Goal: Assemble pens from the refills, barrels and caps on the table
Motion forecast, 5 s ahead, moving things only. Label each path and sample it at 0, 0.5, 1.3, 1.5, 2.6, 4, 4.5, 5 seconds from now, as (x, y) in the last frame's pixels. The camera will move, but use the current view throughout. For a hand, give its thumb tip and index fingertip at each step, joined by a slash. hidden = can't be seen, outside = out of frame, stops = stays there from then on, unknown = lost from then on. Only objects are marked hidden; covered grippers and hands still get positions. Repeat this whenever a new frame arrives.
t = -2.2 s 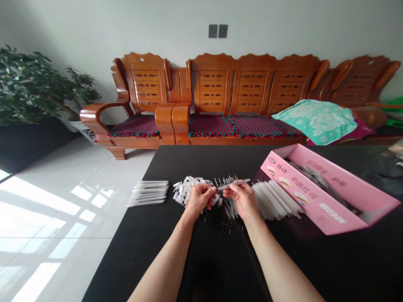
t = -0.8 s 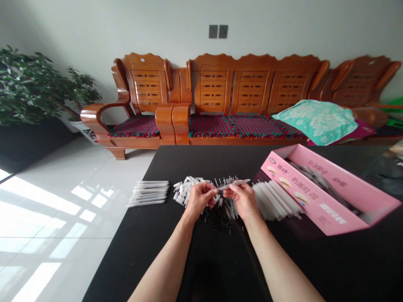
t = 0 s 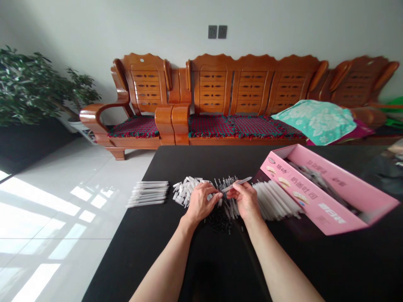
translucent white pen barrel: (236, 185) (237, 184) (218, 192) (218, 193) (219, 194) (141, 190) hidden hidden
white pen cap: hidden hidden (199, 180) (200, 180) (207, 183) hidden hidden hidden
left hand: (221, 194)/(221, 194) (216, 201)/(216, 200) (201, 179)/(200, 175) (200, 178)/(199, 176) (206, 181)/(206, 180) (130, 187)/(130, 188) (133, 185)/(128, 182) (195, 180)/(197, 177)
right hand: (234, 184)/(235, 184) (233, 184)/(235, 185) (220, 193)/(217, 197) (219, 195)/(216, 199) (222, 193)/(219, 199) (230, 184)/(225, 189) (250, 179)/(248, 183) (248, 194)/(248, 196)

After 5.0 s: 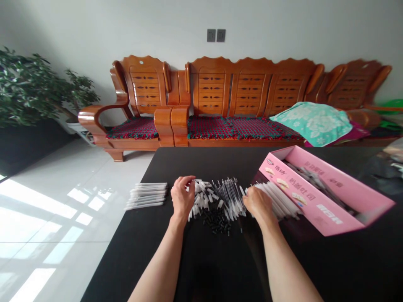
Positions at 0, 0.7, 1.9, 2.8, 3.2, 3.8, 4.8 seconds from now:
translucent white pen barrel: (244, 194) (236, 187) (234, 184) (234, 183) (232, 186) (239, 185) (232, 185)
thin pen refill: hidden hidden (206, 184) (212, 182) (220, 188) hidden hidden
left hand: (194, 182)/(196, 179) (216, 194)/(223, 195) (204, 182)/(200, 181) (211, 185)/(212, 184) (221, 191)/(219, 179) (215, 206)/(218, 206) (215, 192)/(213, 191)
right hand: (247, 196)/(247, 197) (238, 184)/(238, 186) (239, 185)/(239, 183) (239, 184)/(239, 183) (239, 184)/(239, 183) (244, 182)/(243, 183) (236, 184)/(234, 184)

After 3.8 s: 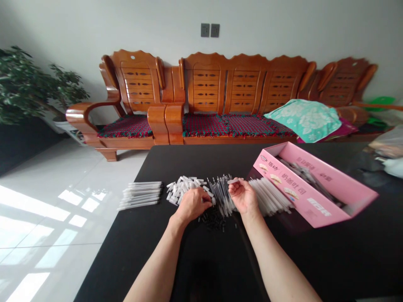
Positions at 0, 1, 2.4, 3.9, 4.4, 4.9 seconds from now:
translucent white pen barrel: (234, 181) (227, 182) stops
left hand: (210, 203)/(213, 203) (209, 189)/(208, 188) (211, 189)/(208, 189) (213, 187)/(209, 194) (213, 188)/(209, 192) (213, 189)/(209, 190)
right hand: (238, 179)/(238, 179) (230, 180)/(229, 181) stops

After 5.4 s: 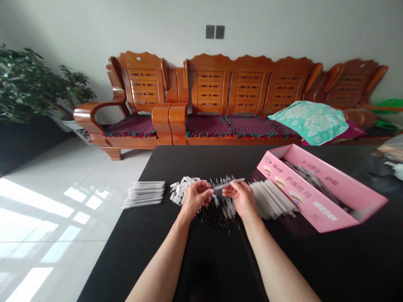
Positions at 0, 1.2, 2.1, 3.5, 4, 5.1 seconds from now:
translucent white pen barrel: (229, 184) (229, 183) (232, 189) (228, 187) (227, 187) (172, 168)
white pen cap: hidden hidden hidden (209, 191) (211, 191) (156, 173)
left hand: (215, 188)/(212, 190) (209, 184)/(208, 190) (201, 198)/(208, 197) (212, 191)/(213, 191) (214, 191)/(214, 193) (155, 173)/(157, 174)

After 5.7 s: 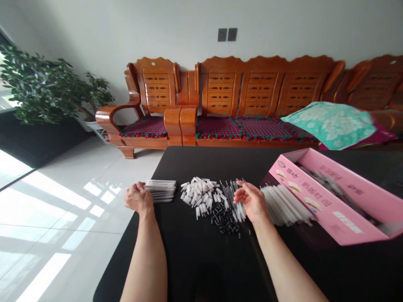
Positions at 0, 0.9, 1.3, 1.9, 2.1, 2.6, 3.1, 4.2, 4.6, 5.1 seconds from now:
translucent white pen barrel: hidden (256, 195) (256, 191) (255, 190) (255, 190) (262, 183) (264, 183) (251, 183) stops
left hand: (140, 184)/(145, 184) (227, 198)/(227, 198) (225, 203)/(225, 201) (241, 207)/(236, 207) (236, 205)/(235, 207) (221, 191)/(224, 193) (221, 191)/(223, 193) (221, 187)/(220, 187) (233, 211)/(232, 207) (230, 205)/(232, 204)
right hand: (243, 184)/(239, 183) (258, 198)/(259, 199) (257, 182)/(258, 187) (258, 181)/(258, 186) (257, 181)/(258, 185) (273, 180)/(271, 182) (277, 180)/(274, 183) (254, 181)/(251, 183) stops

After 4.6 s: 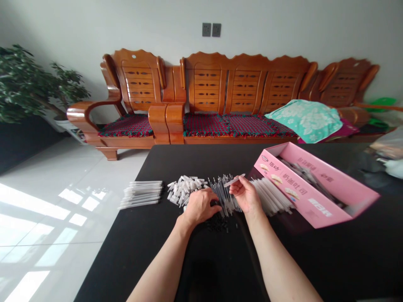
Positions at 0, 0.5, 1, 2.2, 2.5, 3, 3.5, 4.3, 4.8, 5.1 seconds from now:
left hand: (220, 207)/(220, 203) (218, 201)/(219, 200) (211, 186)/(211, 184) (210, 183)/(208, 184) (212, 186)/(212, 184) (215, 187)/(211, 188) (215, 186)/(210, 188) (210, 181)/(211, 187) (217, 187)/(211, 189) (213, 184)/(212, 193)
right hand: (239, 176)/(236, 178) (239, 177)/(235, 178) (233, 179)/(232, 180) stops

